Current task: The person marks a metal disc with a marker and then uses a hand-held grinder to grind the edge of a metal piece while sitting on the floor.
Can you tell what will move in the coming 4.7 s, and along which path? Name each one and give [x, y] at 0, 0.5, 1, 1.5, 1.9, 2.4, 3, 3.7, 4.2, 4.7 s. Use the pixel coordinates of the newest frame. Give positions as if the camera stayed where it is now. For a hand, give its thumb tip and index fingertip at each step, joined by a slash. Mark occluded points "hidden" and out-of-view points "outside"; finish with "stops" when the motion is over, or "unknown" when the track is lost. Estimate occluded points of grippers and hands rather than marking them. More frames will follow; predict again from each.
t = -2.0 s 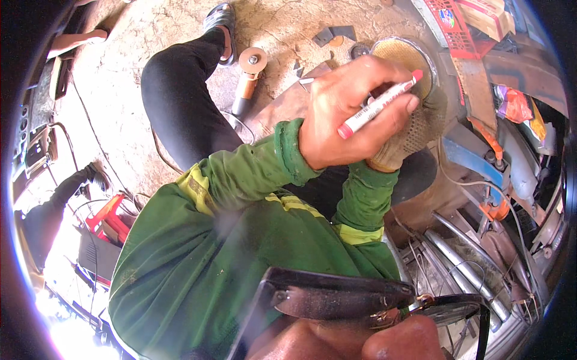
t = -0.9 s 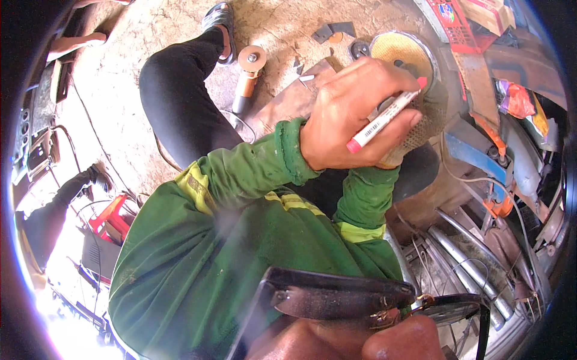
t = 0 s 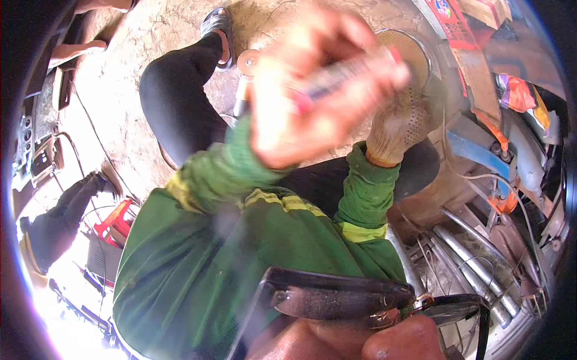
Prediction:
white marker with red ends: [347, 74] [123, 39] [146, 116] [142, 121] [152, 79] [210, 40] [340, 67] [340, 62] [323, 42] [353, 68]
yellow abrasive disc stacked on metal disc: [399, 61] [395, 61] [383, 56] [373, 55] [372, 54] [376, 51] [388, 55] [389, 55] [390, 55] [394, 56]
left hand: [383, 73]/[371, 45] [128, 53]/[133, 41] [99, 135]/[101, 121] [129, 110]/[129, 99] [126, 90]/[125, 78] [184, 75]/[173, 58] [308, 87]/[300, 63] [313, 82]/[302, 52] [293, 61]/[278, 38] [332, 95]/[327, 65]
right hand: [397, 67]/[401, 63] [396, 74]/[401, 56] [384, 74]/[387, 45] [373, 72]/[384, 48] [371, 77]/[384, 49] [384, 72]/[389, 48] [393, 66]/[398, 51] [393, 65]/[398, 53] [388, 77]/[397, 57] [394, 65]/[402, 56]

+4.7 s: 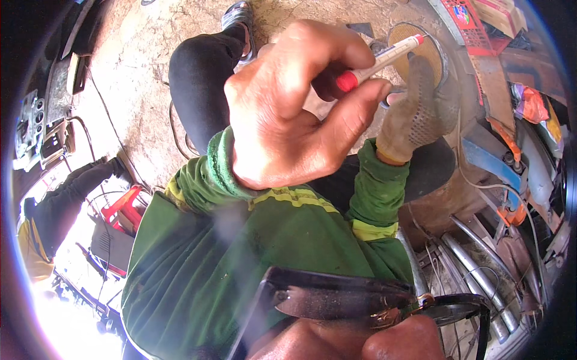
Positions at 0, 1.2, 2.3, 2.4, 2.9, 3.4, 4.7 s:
white marker with red ends: [383, 59] [351, 16] [352, 17] [341, 15] [375, 47] [322, 12] [377, 26]
yellow abrasive disc stacked on metal disc: [417, 57] [420, 60] [422, 62] stops
left hand: [361, 85]/[360, 54] [331, 22]/[310, 8] [331, 22]/[313, 11] [323, 21]/[303, 11] [369, 68]/[358, 32] [298, 25]/[285, 16] [391, 61]/[384, 37]
right hand: [417, 65]/[424, 58] [414, 66]/[421, 67] [419, 70]/[425, 67] [419, 73]/[428, 67] [417, 69]/[423, 69] [415, 82]/[430, 66] [445, 70]/[425, 51]

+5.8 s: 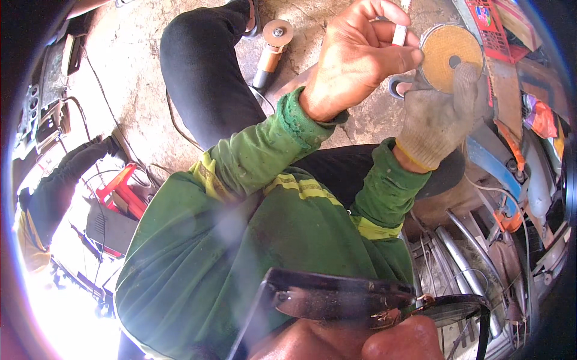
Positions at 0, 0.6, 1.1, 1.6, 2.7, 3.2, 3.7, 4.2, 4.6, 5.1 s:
white marker with red ends: [403, 18] [406, 16] [399, 10] outside [417, 49] [373, 14] outside outside outside [401, 8]
yellow abrasive disc stacked on metal disc: [452, 59] [455, 60] [450, 60] [446, 59] [439, 57] [440, 59] [425, 64] [423, 29] [420, 7] [420, 47]
left hand: [415, 52]/[410, 24] [416, 57]/[411, 24] [420, 48]/[410, 15] [418, 43]/outside [409, 68]/[416, 49] [347, 19]/[353, 1] [424, 43]/[427, 7] [408, 11]/outside outside [417, 27]/[410, 5]
right hand: [428, 77]/[458, 66] [430, 81]/[454, 65] [419, 72]/[449, 78] [424, 78]/[443, 70] [428, 74]/[446, 58] [432, 77]/[453, 62] [417, 78]/[433, 59] [415, 60]/[433, 38] [436, 69]/[452, 45] [429, 65]/[429, 41]

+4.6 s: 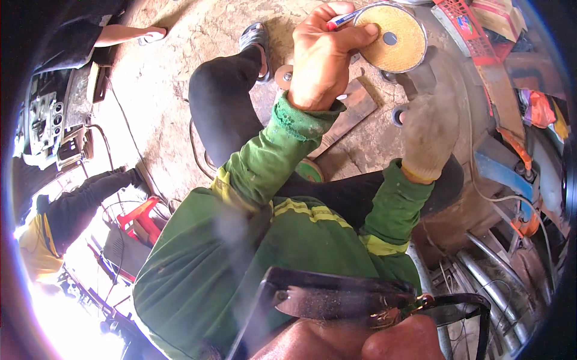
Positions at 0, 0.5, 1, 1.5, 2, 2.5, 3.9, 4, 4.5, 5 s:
white marker with red ends: [353, 15] [379, 42] [385, 48] [391, 54] [395, 54] [399, 54] [402, 57] [402, 57] [398, 62] [393, 69]
yellow abrasive disc stacked on metal disc: [389, 38] [401, 73] [413, 69] [435, 65] [435, 66] [439, 67] [435, 68] [437, 68] [435, 74] [419, 70]
left hand: [372, 26]/[360, 7] [394, 55]/[386, 37] [402, 47]/[399, 31] [402, 80]/[393, 50] [409, 82]/[399, 49] [413, 84]/[404, 48] [415, 85]/[405, 51] [415, 85]/[405, 50] [321, 28]/[332, 13] [387, 77]/[381, 47]
right hand: [417, 89]/[428, 63] [412, 87]/[407, 65] [414, 91]/[424, 69] [419, 88]/[440, 70] [443, 82]/[436, 66] [442, 88]/[443, 70] [424, 85]/[415, 63] [428, 87]/[419, 67] [430, 92]/[435, 77] [411, 82]/[426, 83]

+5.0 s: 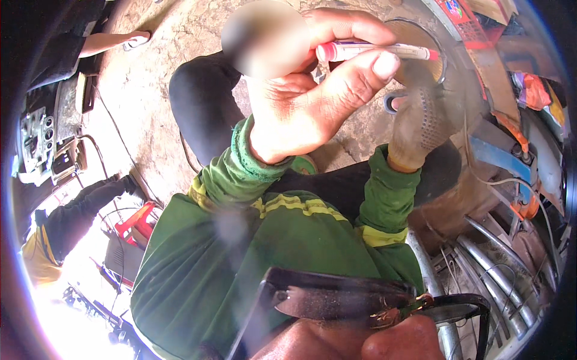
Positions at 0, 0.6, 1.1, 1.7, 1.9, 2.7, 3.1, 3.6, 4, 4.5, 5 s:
white marker with red ends: [380, 51] [380, 51] [359, 21] [333, 12] [326, 13] [339, 15] [326, 21] [334, 21] [335, 25] [330, 43] [327, 47]
yellow abrasive disc stacked on metal disc: [409, 54] [408, 55] [414, 55] [419, 58] [422, 58] [424, 60] [431, 62] [432, 63] [436, 63] [443, 63] [431, 60]
left hand: [375, 59]/[366, 29] [384, 62]/[374, 34] [367, 27]/[358, 4] [330, 8]/outside [325, 10]/outside [338, 16]/outside [328, 22]/[323, 9] [333, 23]/[330, 9] [336, 29]/[330, 15] [329, 47]/[324, 33] [323, 53]/[317, 36]
right hand: [401, 66]/[417, 67] [399, 73]/[420, 70] [408, 60]/[430, 55] [416, 63]/[422, 62] [425, 63]/[431, 55] [429, 66]/[438, 54] [429, 75]/[438, 65] [427, 80]/[434, 67] [429, 86]/[433, 74] [425, 89]/[443, 72] [429, 72]/[439, 60]

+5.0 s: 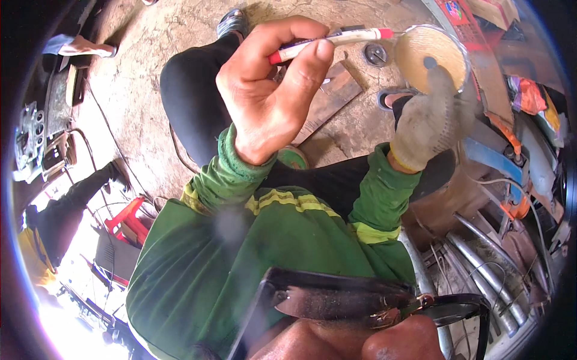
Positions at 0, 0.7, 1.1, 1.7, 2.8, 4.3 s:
white marker with red ends: [331, 41] [395, 74] [391, 62] [378, 50] [399, 106] [319, 45]
yellow abrasive disc stacked on metal disc: [432, 61] [414, 63] [411, 63] [417, 63] [423, 66] [420, 61]
left hand: [327, 48]/[321, 30] [387, 80]/[400, 60] [381, 65]/[382, 44] [377, 59]/[373, 35] [399, 115]/[401, 94] [304, 35]/[298, 25]
right hand: [429, 73]/[441, 61] [407, 68]/[428, 61] [400, 65]/[423, 58] [412, 59]/[428, 61] [416, 70]/[433, 65] [422, 62]/[436, 66]

